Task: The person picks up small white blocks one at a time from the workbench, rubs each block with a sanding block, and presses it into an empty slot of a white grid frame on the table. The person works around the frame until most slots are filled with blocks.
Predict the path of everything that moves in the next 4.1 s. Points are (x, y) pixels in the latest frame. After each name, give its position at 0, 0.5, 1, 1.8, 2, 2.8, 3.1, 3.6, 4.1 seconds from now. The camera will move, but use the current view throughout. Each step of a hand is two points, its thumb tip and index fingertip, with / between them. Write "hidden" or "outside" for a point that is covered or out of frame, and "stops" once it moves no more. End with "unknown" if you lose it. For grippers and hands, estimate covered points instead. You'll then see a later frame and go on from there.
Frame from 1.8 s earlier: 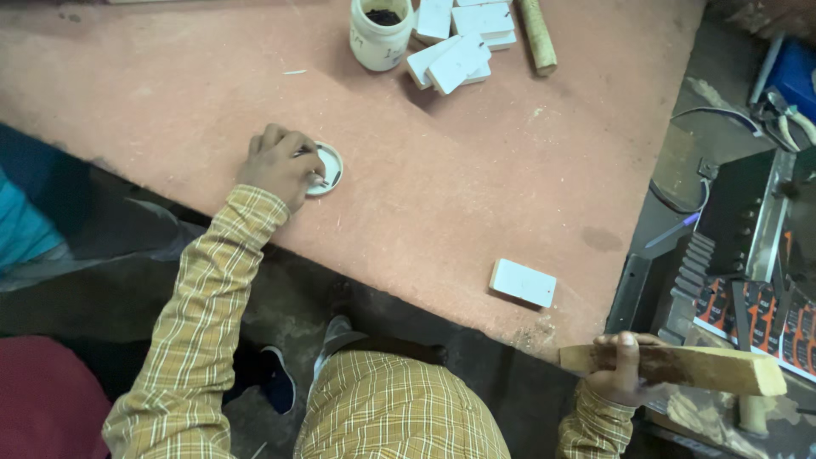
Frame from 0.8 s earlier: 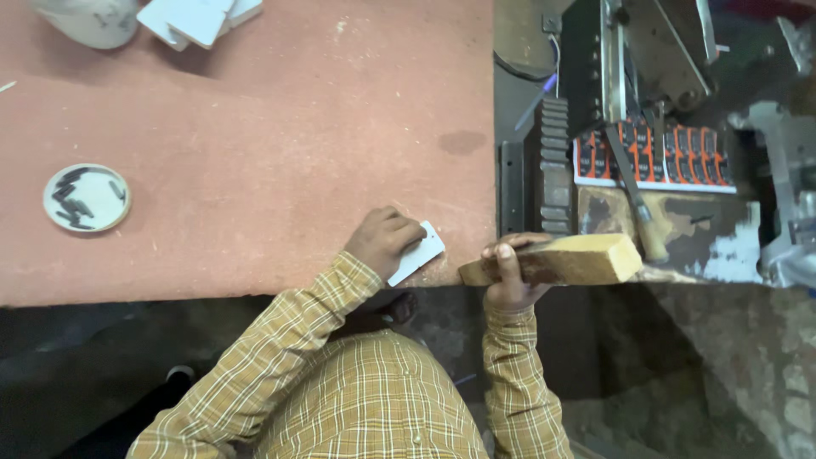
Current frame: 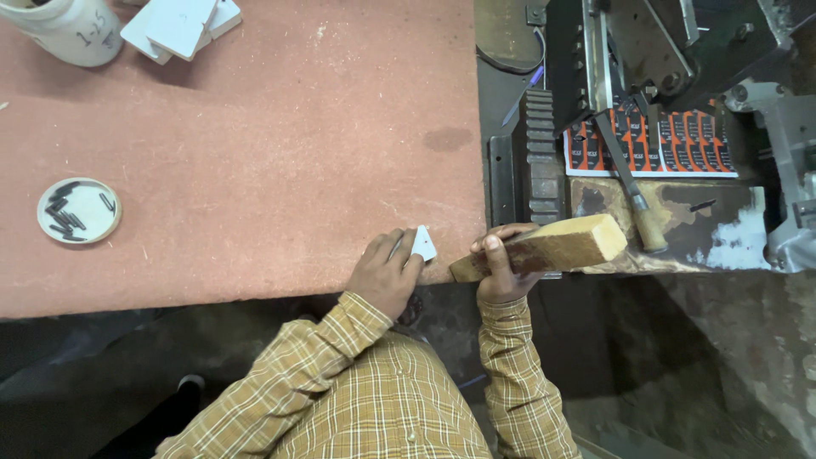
long wooden bar: (543, 250) (536, 253) (543, 251) (451, 265) (447, 284) (620, 381) (502, 263) (628, 346) (424, 246)
small white block: (420, 245) (395, 254) (396, 256) (376, 248) (376, 248) (382, 257) stops
small black metal pin: hidden (391, 244) (394, 247) (404, 252) stops
left hand: (415, 268)/(411, 254) (392, 250)/(394, 241) (395, 248)/(399, 242) (407, 256)/(397, 242) (409, 253)/(397, 244) (366, 282)/(370, 259) (364, 280)/(368, 270) stops
right hand: (491, 238)/(506, 234) (481, 240)/(500, 235) (488, 239)/(505, 235) (454, 321)/(482, 265) (451, 339)/(472, 282) (470, 390)/(485, 320) (465, 346)/(500, 306) (470, 352)/(497, 326) (433, 323)/(436, 291)

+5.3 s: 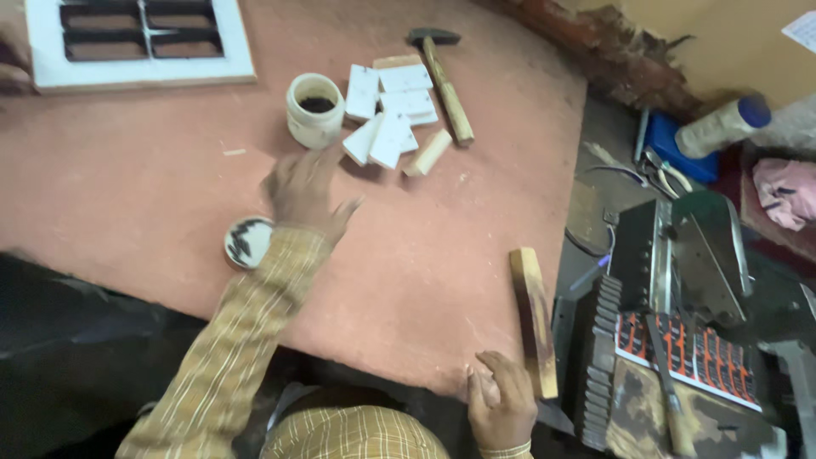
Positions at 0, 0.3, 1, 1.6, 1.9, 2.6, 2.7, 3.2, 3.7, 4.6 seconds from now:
round white jar lid: (250, 242) (261, 242) (432, 292) (476, 314) (452, 309) (419, 307) (422, 305) (397, 325) (361, 365) outside
white plastic jar: (315, 111) (315, 111) (316, 111) (422, 313) (423, 317) (411, 316) (412, 314) (386, 333) (358, 363) outside
left hand: (362, 204)/(341, 149) (287, 262)/(267, 217) (355, 144)/(264, 62) (437, 330)/(425, 277) (438, 341)/(424, 283) (424, 336)/(413, 273) (431, 329)/(419, 273) (405, 360)/(386, 294) (380, 383)/(335, 327) outside
right hand: (475, 371)/(484, 354) (401, 340)/(406, 315) (406, 309)/(453, 272) (454, 346)/(497, 291) (441, 345)/(464, 279) (413, 340)/(429, 286) (405, 333)/(446, 295) (396, 377)/(416, 295) (364, 389)/(367, 319) outside

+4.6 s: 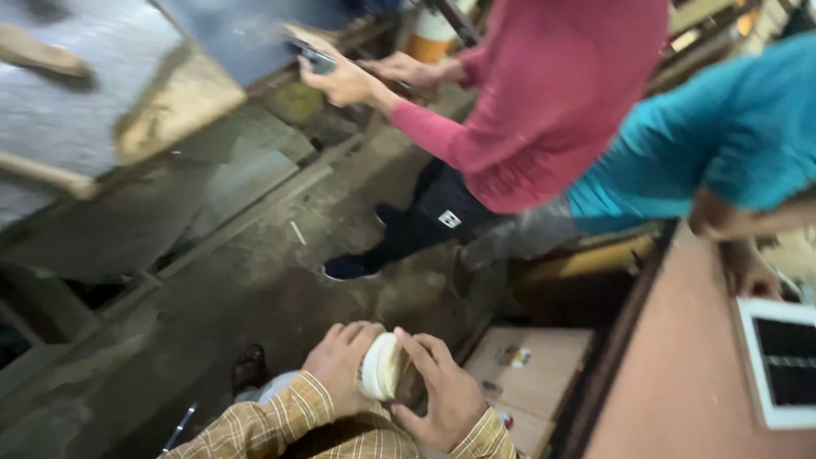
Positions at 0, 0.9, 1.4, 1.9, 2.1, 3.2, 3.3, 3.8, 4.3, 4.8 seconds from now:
round white jar lid: (393, 367) (232, 351) (238, 342) outside outside outside outside outside hidden hidden
white plastic jar: (374, 367) (233, 358) (220, 350) outside outside outside outside outside hidden hidden
left hand: (374, 397)/(381, 329) (248, 384)/(234, 314) (239, 372)/(213, 309) outside outside outside outside outside outside (229, 322)/(227, 303)
right hand: (389, 409)/(408, 332) (215, 367)/(249, 319) (232, 355)/(261, 324) (354, 94)/(335, 90) outside outside outside (446, 15)/(444, 5) outside/(410, 5) outside

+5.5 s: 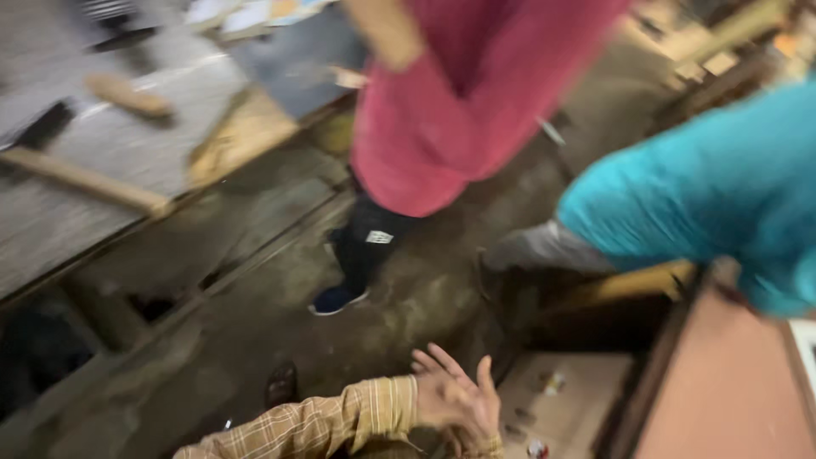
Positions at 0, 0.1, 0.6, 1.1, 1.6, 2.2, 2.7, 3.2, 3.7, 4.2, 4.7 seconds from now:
white grid frame: (806, 357) (806, 357) (806, 357) (806, 357) (806, 357) (806, 357) outside outside (759, 456) outside (652, 439)
left hand: (478, 421)/(486, 412) (483, 375)/(485, 371) (382, 395)/(374, 386) (439, 383)/(435, 371) (533, 335)/(527, 332) (667, 404)/(676, 406) outside outside outside outside (600, 422)/(618, 439)
right hand: (484, 366)/(438, 350) (533, 405)/(492, 363) outside outside outside outside outside outside outside outside outside

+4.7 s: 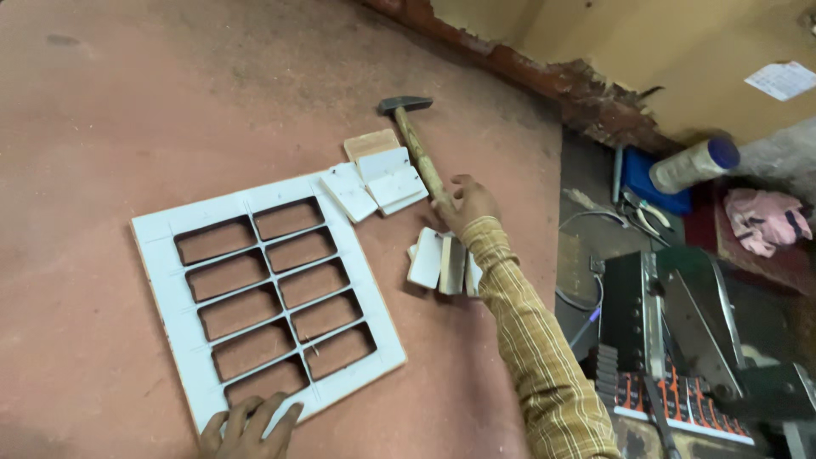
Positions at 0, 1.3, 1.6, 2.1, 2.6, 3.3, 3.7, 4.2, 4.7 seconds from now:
wooden-handled hammer: (420, 153) (446, 136) stops
small white block: (371, 143) (438, 261) (450, 359) (449, 367) stops
thin white sliver: (315, 349) (315, 349) (315, 349) (315, 349) (315, 349) (343, 364) hidden hidden hidden
left hand: (287, 424)/(297, 399) (302, 427)/(306, 402) (285, 438)/(295, 416) (315, 455)/(317, 426) (315, 443)/(307, 400) (304, 441)/(296, 408) (304, 438)/(291, 396) (321, 343)/(317, 345) (319, 340)/(316, 344)
right hand: (442, 196)/(456, 177) (441, 276)/(451, 245) (447, 375)/(467, 347) (455, 396)/(479, 363) (399, 386)/(398, 375) (351, 376)/(361, 371) outside (440, 435)/(447, 408) (451, 400)/(469, 364)

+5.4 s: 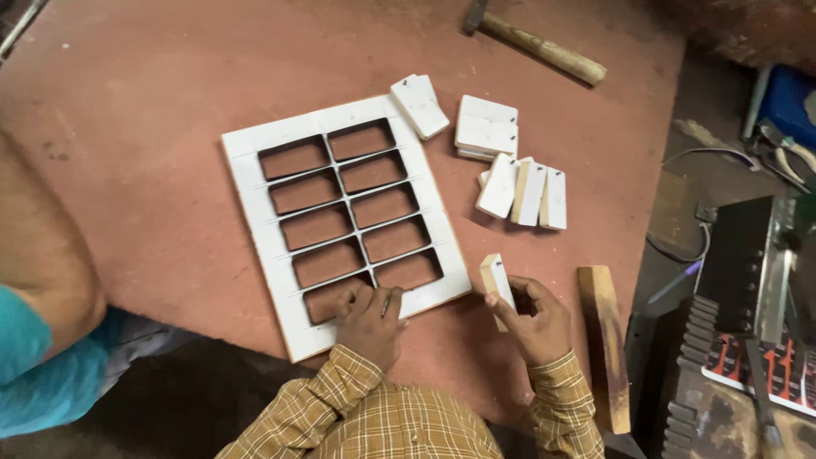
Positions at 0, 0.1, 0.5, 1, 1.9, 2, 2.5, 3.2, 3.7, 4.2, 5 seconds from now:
long wooden bar: (603, 348) (603, 348) (603, 348) (603, 348) (603, 348) (603, 348) (603, 348) (603, 348) (603, 348) (603, 348) (603, 329)
small white block: (498, 291) (485, 283) (448, 290) (445, 305) (402, 242) (401, 241) (393, 238) (403, 244) (387, 242) (390, 241) (396, 235)
left hand: (406, 326)/(397, 291) (406, 327)/(397, 287) (366, 238)/(363, 212) (375, 224)/(372, 227) (356, 291)/(312, 246) (357, 285)/(305, 243) (355, 288)/(292, 244) (335, 290)/(280, 250) (338, 302)/(272, 253) (340, 305)/(280, 251) (369, 300)/(358, 262)
right hand: (485, 298)/(507, 279) (474, 294)/(493, 275) (440, 306)/(460, 271) (436, 322)/(453, 284) (408, 262)/(404, 219) (411, 260)/(402, 218) (409, 253)/(389, 224) (404, 263)/(413, 224) (402, 262)/(384, 227) (405, 260)/(382, 225) (584, 346)/(621, 330)

